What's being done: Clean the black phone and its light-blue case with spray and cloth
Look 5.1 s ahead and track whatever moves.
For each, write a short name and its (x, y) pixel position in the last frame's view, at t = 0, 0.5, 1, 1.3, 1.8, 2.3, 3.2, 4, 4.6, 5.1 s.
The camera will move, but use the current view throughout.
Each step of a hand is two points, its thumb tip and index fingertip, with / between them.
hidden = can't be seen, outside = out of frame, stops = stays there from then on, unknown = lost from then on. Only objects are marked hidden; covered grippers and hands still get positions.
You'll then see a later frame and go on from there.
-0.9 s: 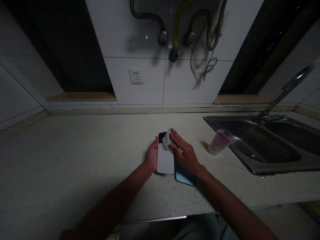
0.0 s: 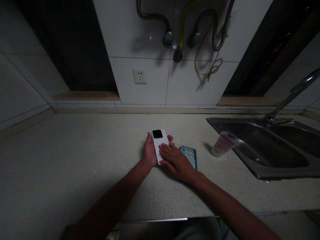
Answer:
smartphone with white back and black screen: (162, 147) (164, 148) (164, 149) (168, 153) (168, 151) (170, 152) (169, 149) (167, 146) (173, 154) (170, 150)
small grey cleaning cloth: (170, 148) (175, 146) (178, 145) (168, 149) (169, 163) (174, 145) hidden (173, 147) (177, 138) (165, 150)
left hand: (150, 133)/(167, 133) (151, 133)/(169, 135) (155, 134)/(167, 135) (162, 137)/(172, 139) (162, 136)/(171, 141) (166, 137)/(170, 141) (157, 135)/(172, 136) (154, 133)/(170, 135) (159, 135)/(176, 138) (154, 134)/(172, 137)
right hand: (162, 162)/(156, 151) (169, 150)/(171, 138) (179, 141)/(177, 140) (171, 150)/(166, 141) (171, 161)/(164, 161) (179, 141)/(172, 141) (172, 149)/(168, 141) (175, 149)/(174, 143) (177, 140)/(173, 137) (168, 157)/(161, 157)

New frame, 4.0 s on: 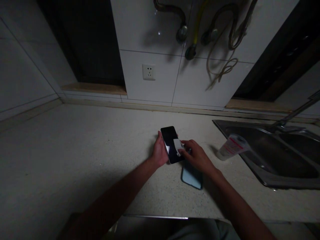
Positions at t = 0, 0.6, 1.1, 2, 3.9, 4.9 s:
smartphone with white back and black screen: (173, 145) (179, 153) (175, 148) (174, 147) hidden (173, 152)
small grey cleaning cloth: (178, 146) (183, 137) (170, 148) (171, 135) (163, 147) (203, 150)
left hand: (161, 130)/(176, 133) (165, 133)/(182, 138) (160, 131)/(178, 136) (163, 131)/(179, 132) unknown
right hand: (180, 148)/(179, 142) (183, 139)/(179, 136) (173, 155)/(165, 154) (168, 151)/(166, 139) (168, 162)/(159, 156) (202, 140)/(201, 144)

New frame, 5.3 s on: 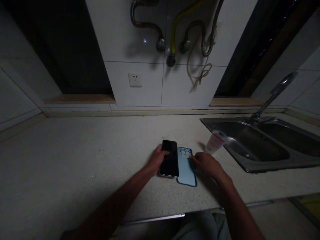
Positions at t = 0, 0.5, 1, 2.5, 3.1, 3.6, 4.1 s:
smartphone with white back and black screen: (170, 159) (172, 159) (173, 156) (167, 150) (171, 151) (172, 150) (173, 146)
light-blue phone case: (186, 166) (181, 164) (174, 160) (167, 153) (171, 153) (172, 152) (173, 148)
left hand: (169, 153)/(168, 149) (171, 154)/(173, 150) (172, 151)/(169, 145) (168, 145)/(163, 142) (168, 145)/(167, 144) (169, 145)/(166, 145) unknown
right hand: (190, 156)/(194, 163) (184, 154)/(183, 158) (181, 152)/(181, 155) (195, 146)/(193, 147) (172, 169)/(171, 155) (173, 168)/(172, 161) (175, 159)/(175, 154)

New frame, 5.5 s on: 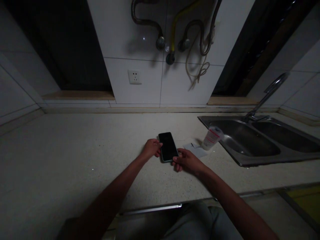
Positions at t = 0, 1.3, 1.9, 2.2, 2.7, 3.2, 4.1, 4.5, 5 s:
smartphone with white back and black screen: (168, 147) (167, 152) (167, 152) (168, 151) (168, 146) (158, 145) (159, 151) stops
light-blue phone case: (168, 148) (167, 153) (167, 153) (168, 153) (168, 148) (158, 147) (159, 151) stops
small grey cleaning cloth: (195, 149) (195, 149) (190, 147) stops
left hand: (162, 144)/(161, 145) (142, 141)/(140, 147) unknown
right hand: (172, 159)/(171, 155) (204, 143)/(207, 151) (192, 146)/(197, 154) (177, 152)/(174, 151) (175, 149)/(175, 141) (176, 146)/(175, 141) (177, 156)/(171, 154) (176, 158)/(170, 156) (172, 156)/(168, 155)

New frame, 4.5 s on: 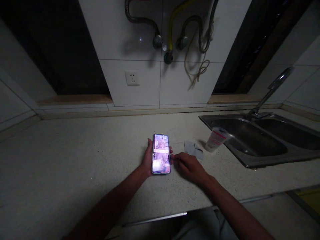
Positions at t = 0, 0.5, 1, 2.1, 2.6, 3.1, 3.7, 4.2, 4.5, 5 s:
smartphone with white back and black screen: (161, 154) (161, 153) (163, 154) (163, 153) (163, 152) (160, 139) (157, 142) (154, 145) (155, 147) (156, 148)
light-blue phone case: (161, 155) (161, 153) (163, 154) (163, 154) (164, 152) (161, 139) (160, 139) (154, 143) (155, 145) (157, 145)
left hand: (150, 139)/(170, 145) (151, 139)/(168, 146) (152, 140)/(169, 145) (159, 142)/(159, 147) (158, 141)/(161, 145) unknown
right hand: (179, 163)/(172, 161) (175, 161)/(170, 159) (171, 158)/(167, 158) (172, 168)/(168, 158) (171, 165)/(169, 157) (168, 153)/(167, 146) (164, 153)/(159, 148) (163, 156)/(160, 146) (165, 160)/(159, 151) (168, 162)/(162, 148)

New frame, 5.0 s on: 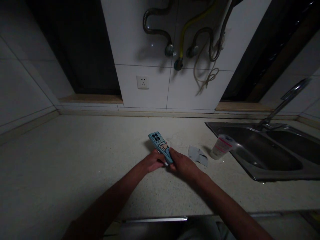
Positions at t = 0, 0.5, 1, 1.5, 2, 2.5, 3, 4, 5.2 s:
smartphone with white back and black screen: (161, 149) (162, 150) (165, 153) (154, 146) (146, 147) (146, 149) stops
light-blue phone case: (162, 147) (163, 148) (170, 144) (180, 143) (172, 152) stops
small grey cleaning cloth: (198, 155) (198, 155) (198, 155) (198, 155) (198, 155) (198, 155) (198, 155) (198, 155) (176, 158)
left hand: (166, 162)/(168, 150) (168, 165)/(169, 152) (163, 162)/(171, 151) (161, 148)/(150, 136) (153, 149)/(145, 141) (155, 151)/(143, 140) (154, 150)/(144, 141) (164, 151)/(160, 145) (179, 160)/(178, 155)
right hand: (171, 165)/(166, 150) (173, 165)/(165, 152) (179, 153)/(175, 147) (186, 144)/(193, 137) (182, 154)/(182, 155) (179, 160)/(176, 148) (178, 161)/(175, 151) (179, 157)/(176, 148) (177, 156)/(177, 156)

